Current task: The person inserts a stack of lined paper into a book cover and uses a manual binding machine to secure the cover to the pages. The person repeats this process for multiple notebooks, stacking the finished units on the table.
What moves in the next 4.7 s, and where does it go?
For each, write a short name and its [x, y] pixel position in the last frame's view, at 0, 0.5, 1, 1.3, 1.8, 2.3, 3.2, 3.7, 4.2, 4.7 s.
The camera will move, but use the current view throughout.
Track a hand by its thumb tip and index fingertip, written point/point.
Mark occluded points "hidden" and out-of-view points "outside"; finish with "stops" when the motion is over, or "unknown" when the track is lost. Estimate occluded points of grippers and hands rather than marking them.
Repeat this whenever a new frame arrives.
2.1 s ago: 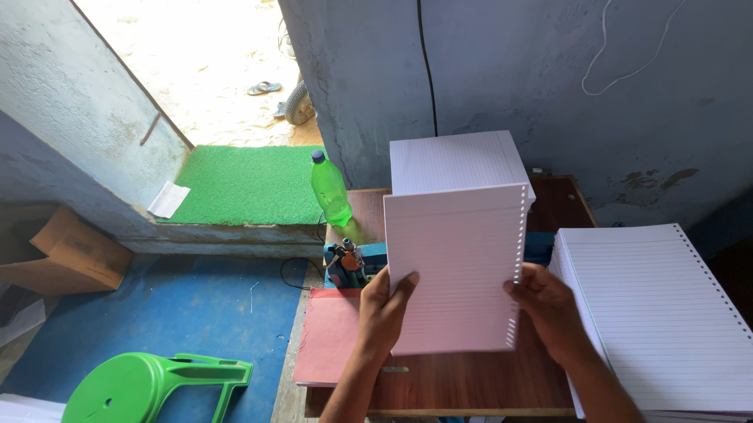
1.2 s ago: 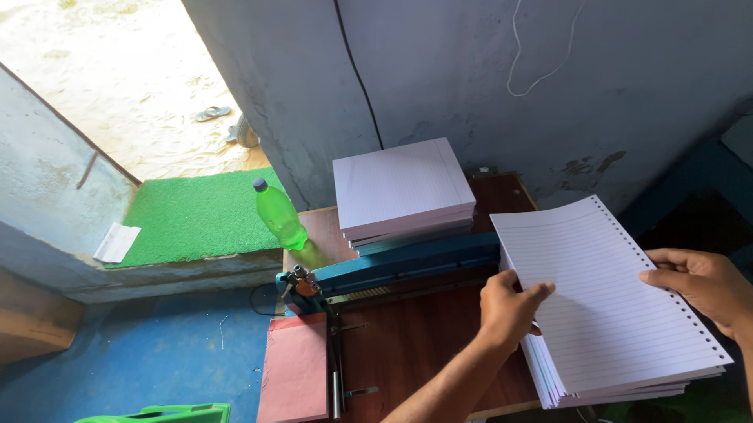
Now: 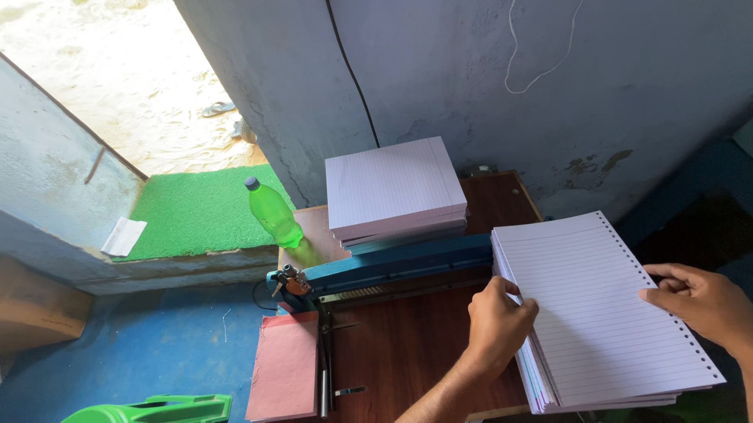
bundle of lined paper: [394, 182] [394, 182] [394, 182] [394, 182] [394, 182] [394, 182] [392, 173] [392, 177] [391, 193] [399, 250]
left hand: [530, 302]/[519, 294] [544, 314]/[521, 306] [541, 302]/[523, 297] [498, 289]/[464, 276] [430, 278]/[409, 270] [416, 274]/[400, 268] [410, 214]/[422, 217] [395, 202]/[406, 207] [392, 231]/[403, 236] [390, 293]/[401, 297]
right hand: [644, 299]/[654, 277] [634, 296]/[652, 288] [630, 283]/[660, 269] [578, 232]/[590, 205] [437, 215]/[436, 201] [435, 209]/[435, 202] [436, 202]/[441, 198] [434, 209]/[436, 195] [456, 223]/[449, 229] [460, 286]/[456, 290]

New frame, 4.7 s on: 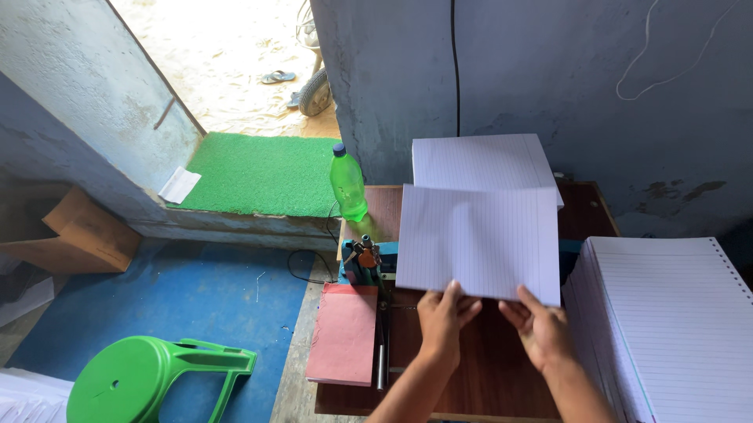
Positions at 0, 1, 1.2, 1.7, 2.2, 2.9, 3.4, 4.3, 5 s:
bundle of lined paper: [479, 242] [473, 334] [468, 326] [458, 318] stops
left hand: [453, 283]/[462, 289] [453, 363]/[465, 372] [449, 349]/[460, 356] [442, 338]/[453, 347] [436, 340]/[445, 347] [424, 344]/[431, 346] [424, 350]/[432, 351] [426, 351]/[435, 355] [427, 353]/[435, 356]
right hand: [522, 290]/[515, 293] [511, 362]/[504, 371] [504, 348]/[498, 358] [493, 335]/[490, 346] [502, 334]/[502, 339] [511, 339]/[509, 328] [511, 335]/[514, 332] stops

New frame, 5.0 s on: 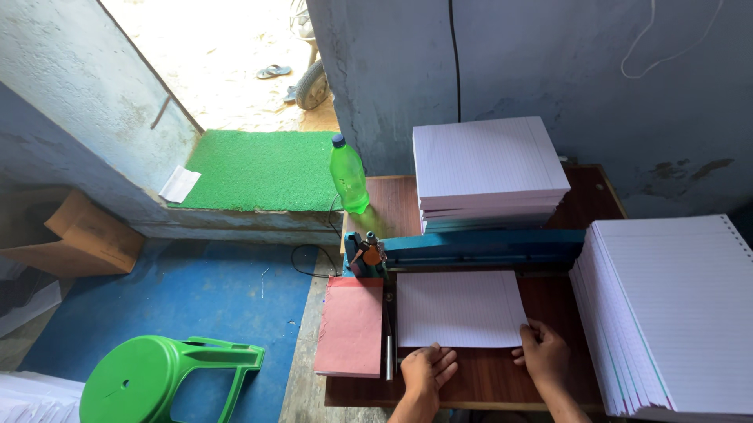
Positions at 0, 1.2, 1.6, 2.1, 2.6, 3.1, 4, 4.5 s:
bundle of lined paper: [460, 309] [466, 311] [471, 319] [477, 312] [544, 273] [604, 280] [748, 309] outside
left hand: [434, 343]/[443, 346] [431, 348]/[439, 348] [442, 361]/[443, 377] [471, 340]/[477, 326] [463, 282]/[466, 272] [482, 241]/[484, 233] [632, 275]/[615, 283] [617, 286]/[605, 290]
right hand: [521, 325]/[523, 321] [523, 335]/[523, 331] [524, 347]/[524, 344] [527, 326]/[524, 329] [528, 291]/[532, 271] [604, 278]/[593, 274] outside outside

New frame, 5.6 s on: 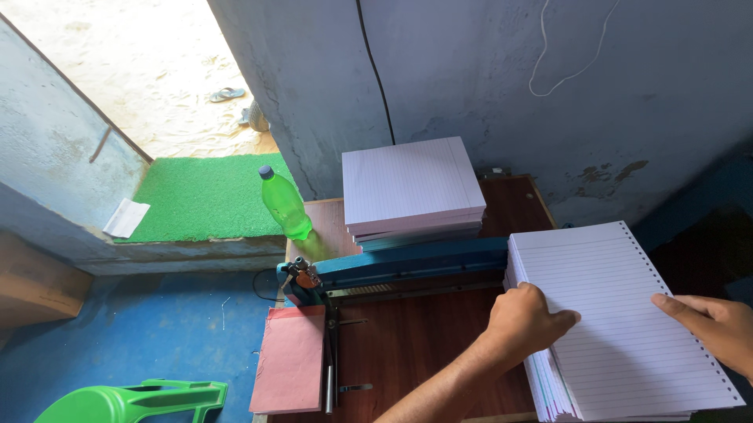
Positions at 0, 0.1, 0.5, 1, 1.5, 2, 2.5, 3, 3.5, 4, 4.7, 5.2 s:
bundle of lined paper: [619, 317] [618, 317] [612, 301] stops
bundle of lined paper: [412, 180] [412, 180] [412, 180] [412, 180] [412, 180] [409, 177] [409, 174] [408, 176] [406, 177] [405, 219] [422, 325] [415, 337]
left hand: [573, 319]/[542, 319] [574, 318]/[544, 319] [522, 292]/[502, 297] [449, 259]/[431, 264] [433, 256]/[415, 263] [435, 255]/[410, 249] [437, 227]/[436, 225] [412, 198]/[420, 205] [406, 206]/[415, 209] [398, 253]/[407, 260] [413, 362]/[422, 371] [410, 364]/[421, 369]
right hand: [654, 301]/[663, 316] [653, 300]/[662, 316] [603, 243]/[629, 222] [451, 212]/[449, 197] [447, 210]/[447, 205] [448, 207]/[448, 204] [449, 201]/[452, 199] [449, 209]/[449, 200] [466, 200]/[467, 206] [472, 250]/[468, 246] [485, 354]/[482, 347] [472, 354]/[471, 355]

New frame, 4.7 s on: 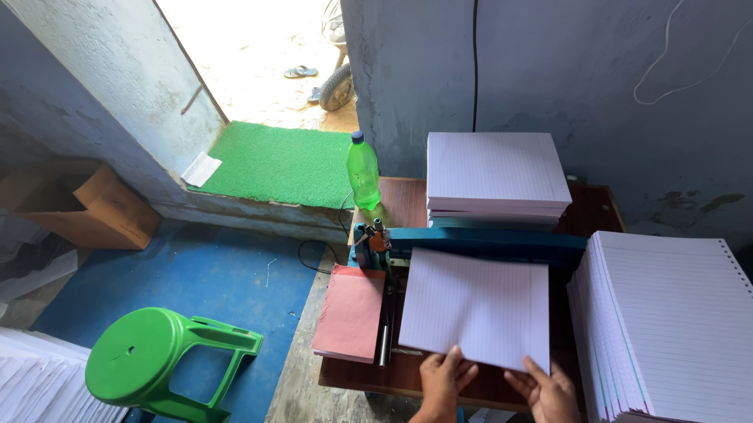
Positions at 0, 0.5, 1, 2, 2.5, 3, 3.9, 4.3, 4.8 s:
bundle of lined paper: [476, 308] [468, 317] [459, 306] stops
left hand: [455, 345]/[461, 356] [451, 347]/[459, 355] [446, 331]/[456, 339] [441, 333]/[433, 343] stops
right hand: [527, 354]/[524, 348] [515, 351]/[511, 354] [505, 329]/[503, 334] [503, 325]/[520, 328] [503, 322]/[522, 319] [497, 323]/[520, 323] [496, 325]/[521, 324] [497, 325]/[519, 322] [513, 328]/[521, 318]

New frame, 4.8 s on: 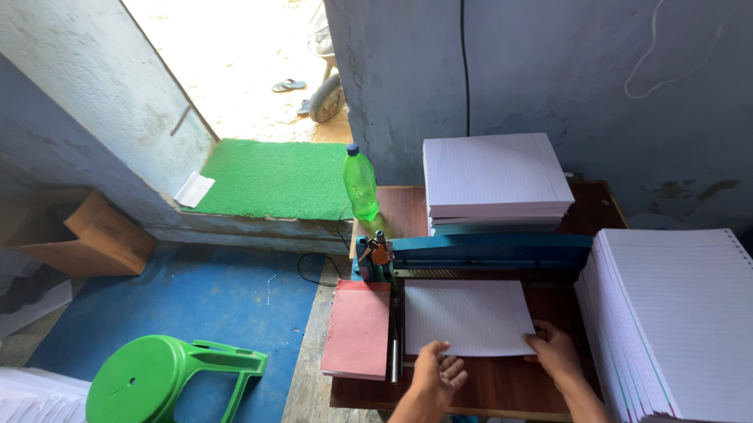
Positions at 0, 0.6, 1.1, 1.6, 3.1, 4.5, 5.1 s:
bundle of lined paper: [468, 317] [471, 323] [481, 297] [476, 255] [714, 335] [699, 328] [699, 328]
left hand: [447, 342]/[444, 353] [486, 359]/[490, 338] [468, 302]/[479, 296] [434, 254]/[441, 249] [624, 290]/[602, 273] [661, 311]/[595, 290] [524, 243]/[496, 242]
right hand: [523, 331]/[530, 319] [533, 346]/[531, 340] [543, 305]/[532, 304] [524, 283]/[516, 272] outside [744, 327]/outside [567, 214]/[570, 195]

